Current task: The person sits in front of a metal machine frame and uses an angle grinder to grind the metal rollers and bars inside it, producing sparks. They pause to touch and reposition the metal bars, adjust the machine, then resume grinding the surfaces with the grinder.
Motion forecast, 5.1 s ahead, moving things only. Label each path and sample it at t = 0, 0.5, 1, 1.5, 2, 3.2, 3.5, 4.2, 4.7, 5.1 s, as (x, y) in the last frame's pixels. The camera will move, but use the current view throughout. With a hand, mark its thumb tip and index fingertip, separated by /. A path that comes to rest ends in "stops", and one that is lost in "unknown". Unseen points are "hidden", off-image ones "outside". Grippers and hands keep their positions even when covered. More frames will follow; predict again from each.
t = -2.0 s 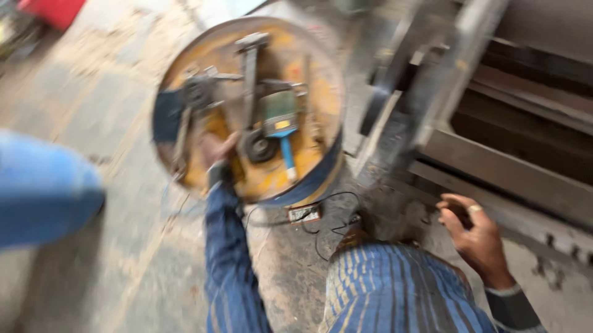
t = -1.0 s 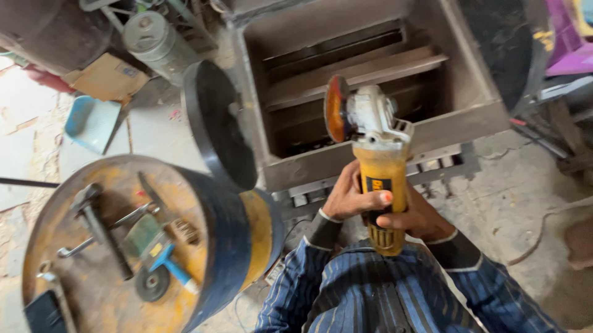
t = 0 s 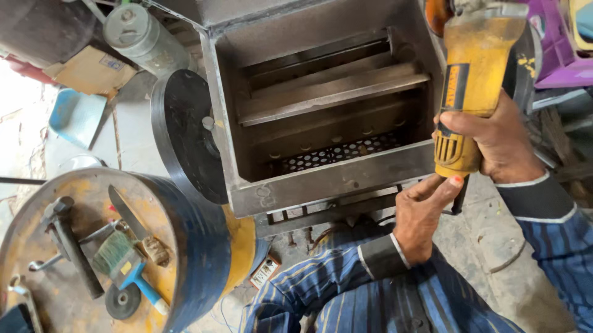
yellow angle grinder: (475, 74) (462, 72) (416, 82) (352, 112) (329, 114) (325, 111) (321, 115) (319, 111) (316, 112) (313, 103)
left hand: (454, 184)/(459, 175) (429, 173)/(435, 165) (399, 168)/(401, 153) (352, 114)/(358, 91) (330, 118)/(335, 94) (326, 115)/(321, 87) (323, 126)/(314, 93) (328, 130)/(312, 89) (322, 127)/(307, 89) (316, 119)/(304, 81)
right hand: (447, 118)/(450, 97) (430, 112)/(438, 91) (407, 121)/(408, 105) (358, 139)/(355, 107) (339, 138)/(333, 105) (333, 131)/(322, 94) (328, 137)/(318, 102) (324, 132)/(305, 90) (324, 131)/(304, 98) (321, 115)/(309, 99)

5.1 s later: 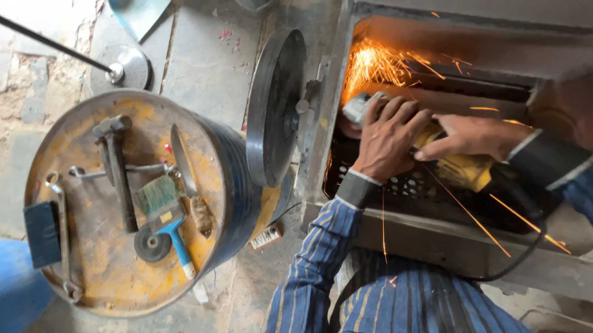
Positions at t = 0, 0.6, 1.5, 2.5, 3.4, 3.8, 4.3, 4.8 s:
yellow angle grinder: (422, 137) (430, 137) (458, 155) (440, 155) (415, 162) (458, 187) (419, 173) (443, 191)
left hand: (415, 154)/(429, 113) (426, 159)/(437, 115) (455, 170)/(468, 128) (437, 171)/(447, 132) (403, 170)/(425, 140) (452, 188)/(476, 168) (406, 180)/(433, 153) (434, 194)/(463, 175)
right hand: (426, 157)/(412, 124) (433, 160)/(418, 124) (452, 180)/(451, 138) (440, 180)/(438, 138) (433, 170)/(421, 167) (474, 203)/(458, 195) (434, 189)/(421, 182) (454, 211)/(445, 203)

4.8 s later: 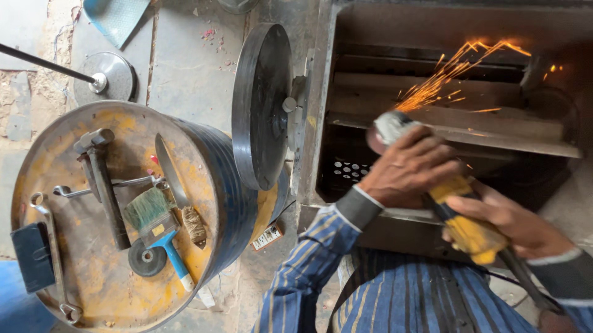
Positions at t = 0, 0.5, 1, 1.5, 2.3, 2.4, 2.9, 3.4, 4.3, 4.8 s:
yellow angle grinder: (441, 181) (444, 188) (414, 177) (454, 196) (462, 203) (453, 199) (440, 191) (419, 176) (436, 164) (412, 149)
left hand: (432, 185)/(461, 164) (443, 189)/(462, 172) (405, 185)/(428, 159) (452, 202)/(478, 182) (465, 204)/(488, 188) (451, 202)/(474, 184) (437, 200)/(460, 177) (412, 181)/(436, 158) (426, 164)/(447, 144) (405, 149)/(424, 128)
right hand: (454, 201)/(444, 192) (456, 211)/(445, 196) (428, 196)/(418, 185) (466, 222)/(457, 206) (475, 231)/(466, 216) (465, 223)/(456, 208) (451, 214)/(444, 201) (436, 197)/(428, 190) (450, 184)/(438, 173) (427, 168)/(418, 137)

